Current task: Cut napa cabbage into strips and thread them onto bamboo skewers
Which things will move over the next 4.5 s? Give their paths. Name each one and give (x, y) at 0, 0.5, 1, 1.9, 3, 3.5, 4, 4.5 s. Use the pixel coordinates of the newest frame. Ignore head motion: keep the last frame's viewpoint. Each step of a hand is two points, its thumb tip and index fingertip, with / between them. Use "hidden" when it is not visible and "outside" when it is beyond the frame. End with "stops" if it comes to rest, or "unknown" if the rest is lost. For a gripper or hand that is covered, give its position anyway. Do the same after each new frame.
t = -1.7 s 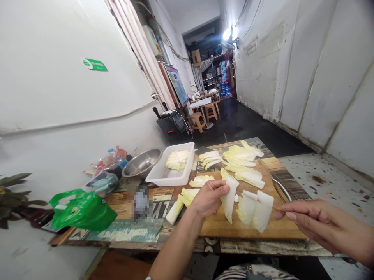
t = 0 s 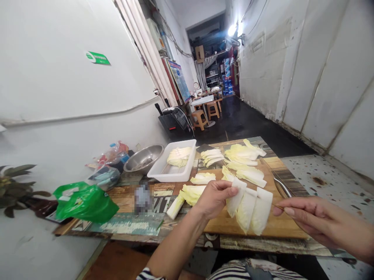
bamboo skewer with cabbage strips: (255, 208) (256, 208) (258, 198) (261, 206) (262, 203) (260, 202) (257, 202) (264, 198)
napa cabbage strip: (236, 198) (237, 199) (244, 189) (246, 194) (248, 193) (242, 189) (242, 190) (247, 191)
left hand: (240, 190)/(240, 188) (244, 190)/(242, 189) (243, 224)/(247, 207) (255, 246)/(253, 217) (262, 247)/(259, 220) (246, 230)/(245, 205) (244, 233)/(246, 211) (222, 203)/(227, 191)
right hand: (286, 206)/(270, 212) (283, 207)/(266, 212) (283, 226)/(265, 216) (293, 246)/(268, 228) (300, 240)/(278, 233) (291, 234)/(270, 224) (283, 231)/(264, 222) (296, 223)/(277, 211)

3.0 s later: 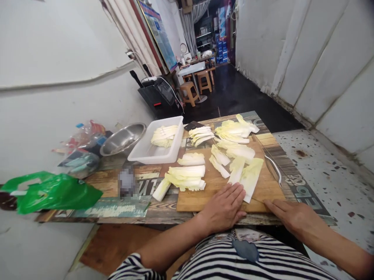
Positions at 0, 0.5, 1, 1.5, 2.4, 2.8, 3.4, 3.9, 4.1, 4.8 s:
bamboo skewer with cabbage strips: (250, 179) (248, 178) (245, 177) (252, 174) (251, 181) (243, 182) (243, 181) (243, 182) (244, 184) (247, 187)
napa cabbage strip: (237, 170) (232, 167) (231, 167) (236, 168) (236, 174) (225, 175) (225, 176) (226, 177) (226, 178) (228, 180)
narrow napa cabbage strip: (189, 171) (189, 171) (189, 171) (189, 171) (196, 161) (201, 174) (203, 177) (204, 177) (204, 177) (208, 174)
left hand: (247, 216)/(245, 194) (233, 204)/(234, 182) (231, 205)/(234, 187) (211, 182)/(216, 171) (201, 156)/(202, 159) (205, 157)/(210, 161) (205, 158)/(209, 162) (206, 159)/(210, 164) (207, 160)/(211, 164) (210, 162)/(216, 166)
right hand: (281, 209)/(262, 204) (273, 203)/(256, 196) (266, 201)/(250, 195) (279, 194)/(264, 186) (276, 184)/(266, 176) (272, 187)/(257, 179) (271, 188)/(256, 180) (272, 189)/(259, 180) (275, 190)/(260, 181) (278, 193)/(264, 185)

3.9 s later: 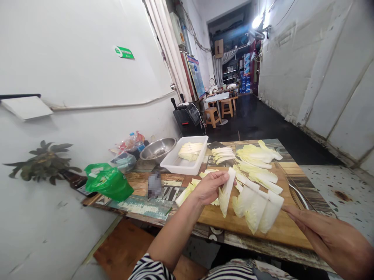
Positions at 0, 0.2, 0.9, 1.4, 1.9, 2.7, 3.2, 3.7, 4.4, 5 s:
bamboo skewer with cabbage strips: (265, 208) (266, 211) (268, 213) (269, 211) (269, 209) (268, 206) (269, 209) (232, 159) (244, 152) (253, 152)
napa cabbage strip: (245, 199) (246, 200) (248, 203) (249, 205) (249, 203) (247, 200) (250, 204) (232, 158) hidden hidden
narrow napa cabbage strip: (227, 191) (227, 191) (230, 189) (235, 189) (236, 191) (238, 191) (239, 194) (223, 152) hidden hidden
left hand: (230, 175)/(232, 181) (231, 176)/(233, 181) (234, 178)/(237, 184) (239, 181)/(242, 187) (241, 182)/(243, 189) (239, 183)/(239, 181) (242, 186)/(241, 188) (207, 179)/(206, 170) (210, 199)/(216, 196) (213, 195)/(216, 190)
right hand: (299, 223)/(282, 210) (301, 224)/(284, 211) (305, 228)/(288, 215) (307, 226)/(290, 214) (303, 221)/(288, 213) (295, 218)/(279, 210) (294, 219)/(281, 210) (250, 158)/(249, 166) (265, 158)/(269, 163) (299, 185)/(306, 186)

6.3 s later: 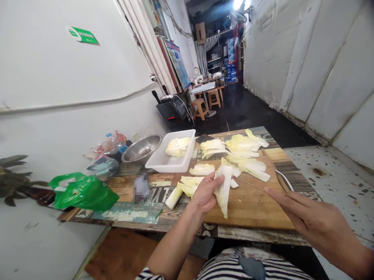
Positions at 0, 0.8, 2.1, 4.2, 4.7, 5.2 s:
bamboo skewer: (257, 187) (255, 187) (261, 192) hidden (260, 177) (259, 183)
wide napa cabbage leaf: (223, 189) (226, 189) (233, 197) hidden (254, 191) (255, 196)
tapered napa cabbage leaf: (192, 181) (192, 181) (192, 181) (206, 178) (213, 173) (220, 183)
left hand: (227, 177)/(226, 173) (230, 178)/(230, 174) (241, 187)/(240, 188) (212, 183)/(211, 184) (211, 157)/(215, 158) (221, 165)/(225, 166)

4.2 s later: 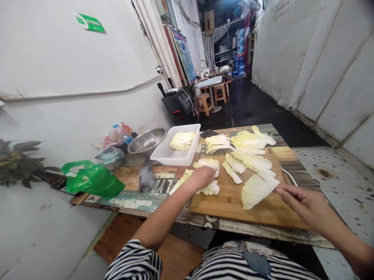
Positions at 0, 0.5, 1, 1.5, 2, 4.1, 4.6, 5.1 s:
bamboo skewer: hidden (267, 175) (264, 180) (263, 180) (268, 184) hidden hidden (274, 188)
wide napa cabbage leaf: hidden (259, 188) (259, 192) (262, 195) (267, 202) hidden hidden (276, 208)
tapered napa cabbage leaf: (209, 173) (218, 168) (225, 178) (225, 177) (228, 177) (233, 186) (233, 187) (236, 187)
left hand: (215, 178)/(214, 179) (217, 152)/(221, 153) (227, 160)/(230, 162) (228, 162)/(231, 165) (234, 167)/(234, 166) (239, 170)/(239, 173) (240, 173)/(242, 177) (244, 177)/(243, 177)

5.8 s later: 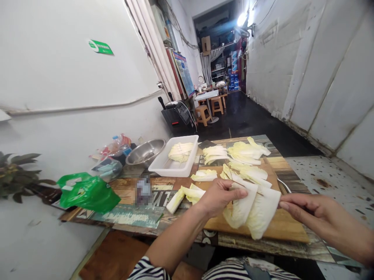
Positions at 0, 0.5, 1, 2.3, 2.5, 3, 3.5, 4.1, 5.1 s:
tapered napa cabbage leaf: (241, 205) (243, 200) (243, 196) (243, 198) (243, 199) (244, 200) (244, 201) (248, 203) (249, 202)
short napa cabbage piece: (205, 175) (210, 175) (213, 177) (225, 183) (225, 183) (226, 183) (226, 183) (229, 182) (230, 182)
left hand: (249, 194)/(247, 194) (207, 183)/(213, 175) (215, 176)/(217, 177) (230, 175)/(229, 176) (230, 175)/(229, 177) (230, 175)/(230, 178) (230, 174)/(230, 177) (234, 176)/(234, 180) (233, 176)/(234, 179)

